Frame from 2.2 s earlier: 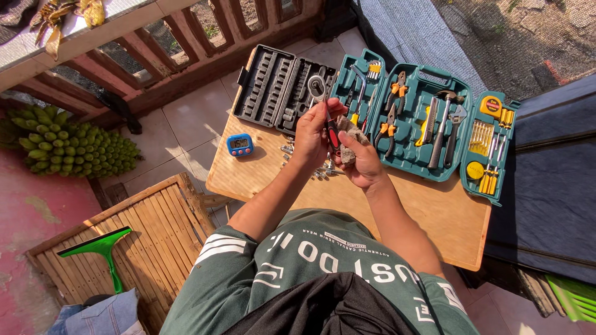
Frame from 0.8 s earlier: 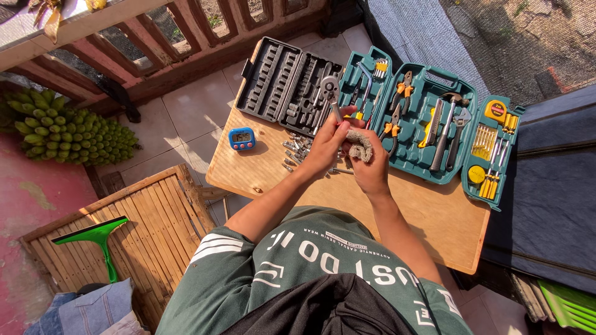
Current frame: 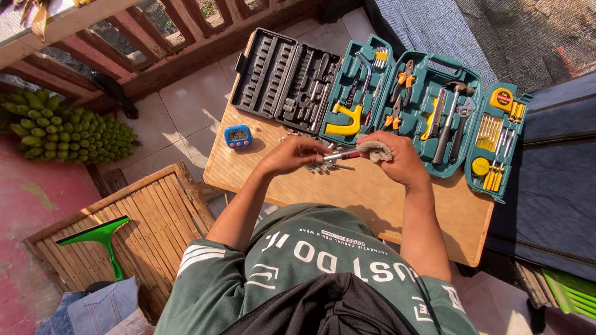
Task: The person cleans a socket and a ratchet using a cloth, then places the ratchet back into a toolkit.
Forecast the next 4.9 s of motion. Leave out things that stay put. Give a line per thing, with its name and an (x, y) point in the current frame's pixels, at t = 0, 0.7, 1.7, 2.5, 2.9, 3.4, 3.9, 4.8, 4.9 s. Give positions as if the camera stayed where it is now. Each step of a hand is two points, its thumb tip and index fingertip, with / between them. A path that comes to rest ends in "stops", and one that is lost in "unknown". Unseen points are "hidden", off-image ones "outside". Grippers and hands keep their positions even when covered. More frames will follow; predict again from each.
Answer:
red-handled ratchet wrench: (342, 155) (309, 69) (319, 73) stops
gray cleaning cloth: (375, 151) (436, 130) (419, 142) (423, 141) (420, 141) (419, 141) (411, 144) (343, 137) (350, 143)
left hand: (325, 159)/(333, 146) (304, 84)/(305, 79) (302, 92)/(309, 86) (309, 101)/(315, 93) (302, 139)/(311, 141) (289, 157)/(290, 157) (295, 161)/(295, 159) (336, 144)/(335, 137) (340, 147)/(340, 140)
right hand: (368, 157)/(362, 143) (418, 120)/(429, 113) (401, 132)/(409, 125) (404, 131)/(413, 124) (399, 132)/(408, 124) (397, 133)/(406, 126) (390, 136)/(398, 128) (336, 143)/(342, 125) (341, 137)/(349, 132)

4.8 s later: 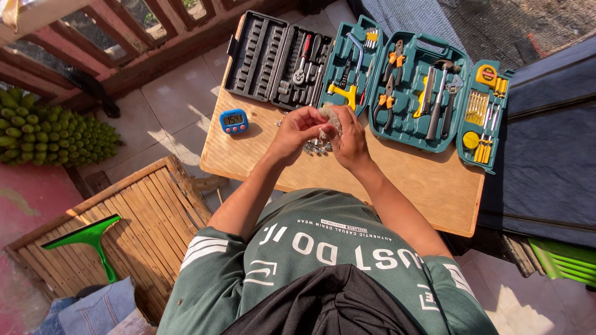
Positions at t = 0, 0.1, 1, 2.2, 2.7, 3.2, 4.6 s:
gray cleaning cloth: (330, 119) (337, 125) (382, 123) (406, 95) (357, 100) (357, 93) (350, 126)
small metal socket: hidden hidden (360, 116) (398, 61) hidden hidden hidden
left hand: (324, 128)/(322, 121) (328, 130)/(327, 124) (346, 124)/(343, 116) (367, 87)/(356, 77) (338, 87)/(342, 75) (332, 106)/(333, 91) (338, 129)/(335, 127)
right hand: (323, 125)/(328, 108) (328, 119)/(336, 114) (370, 119)/(369, 109) (384, 94)/(396, 81) (346, 100)/(354, 84) (360, 108)/(359, 85) (340, 111)/(347, 118)

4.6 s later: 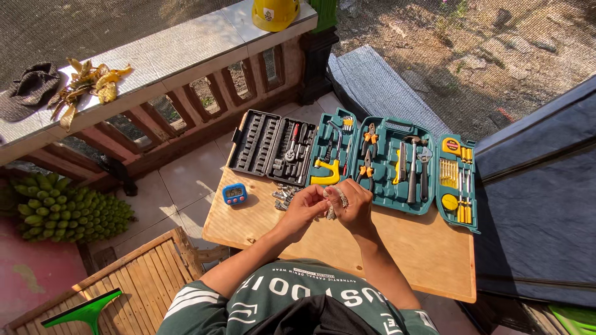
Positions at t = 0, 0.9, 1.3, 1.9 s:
gray cleaning cloth: (336, 199) (323, 156) (325, 160) (321, 168)
left hand: (329, 201)/(327, 199) (307, 164)/(306, 162) (300, 159)/(299, 158) (297, 163)/(299, 155)
right hand: (327, 187)/(335, 192) (318, 148)/(312, 151) (316, 160)/(316, 154) (310, 166)/(311, 161)

